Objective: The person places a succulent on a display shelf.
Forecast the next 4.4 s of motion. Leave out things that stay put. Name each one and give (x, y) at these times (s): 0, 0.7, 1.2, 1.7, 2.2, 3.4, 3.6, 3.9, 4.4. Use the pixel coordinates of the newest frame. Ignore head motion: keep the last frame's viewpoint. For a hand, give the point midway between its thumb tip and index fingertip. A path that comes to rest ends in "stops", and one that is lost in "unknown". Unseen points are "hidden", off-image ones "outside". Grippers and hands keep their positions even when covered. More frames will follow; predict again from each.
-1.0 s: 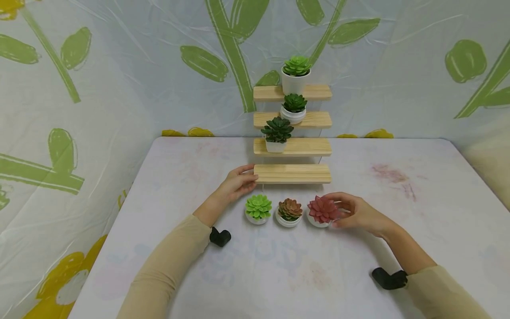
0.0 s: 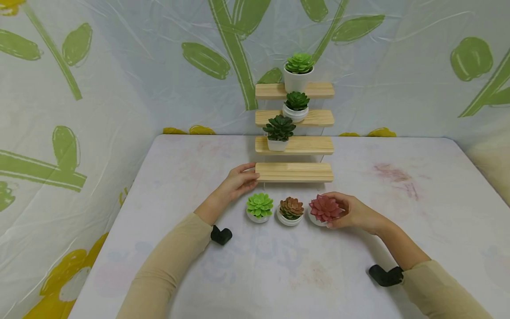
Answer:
red succulent in white pot: (324, 210) (323, 209) (326, 203) (329, 193) (328, 178) (321, 144) (318, 141) (314, 136) (314, 135)
right hand: (330, 212) (331, 210) (334, 204) (336, 195) (334, 180) (327, 145) (324, 142) (320, 137) (321, 136)

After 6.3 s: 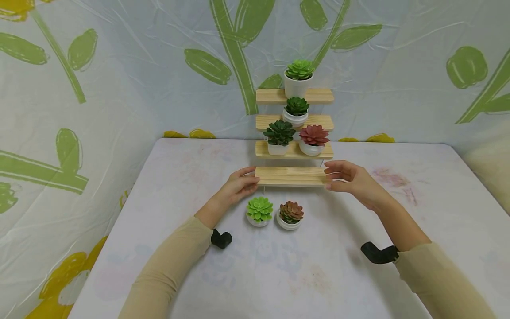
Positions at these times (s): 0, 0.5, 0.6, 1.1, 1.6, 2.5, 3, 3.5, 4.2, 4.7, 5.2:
brown-green succulent in ribbed white pot: (290, 215) (290, 215) (290, 215) (290, 215) (290, 215) (290, 212) (289, 203) (287, 183) (284, 172) (282, 169) (280, 169)
right hand: (333, 175) (324, 195) (320, 199) (307, 210) (299, 215) (298, 212) (298, 202) (297, 184) (293, 171) stops

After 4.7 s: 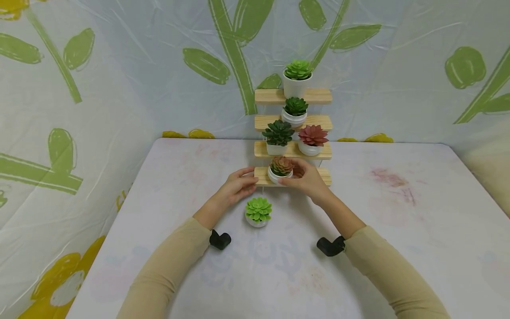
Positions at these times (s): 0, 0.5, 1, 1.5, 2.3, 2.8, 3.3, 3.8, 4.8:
lime green succulent in shallow white pot: (258, 212) (258, 212) (258, 212) (258, 212) (258, 212) (258, 212) (258, 212) (259, 211) (270, 211)
right hand: (291, 169) (290, 169) (295, 169) (303, 178) (292, 201) (282, 209) (272, 212) (265, 212) (276, 212)

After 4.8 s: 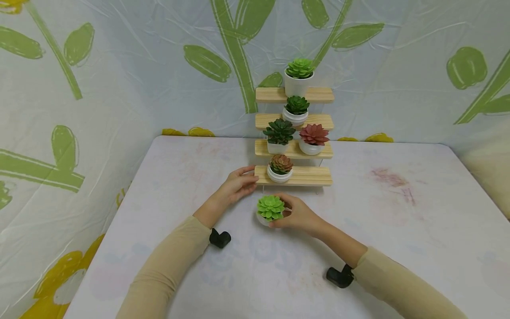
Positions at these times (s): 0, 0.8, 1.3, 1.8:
lime green succulent in shallow white pot: (270, 210) (294, 196) (306, 184) (313, 172)
right hand: (276, 211) (299, 199) (313, 186) (319, 174)

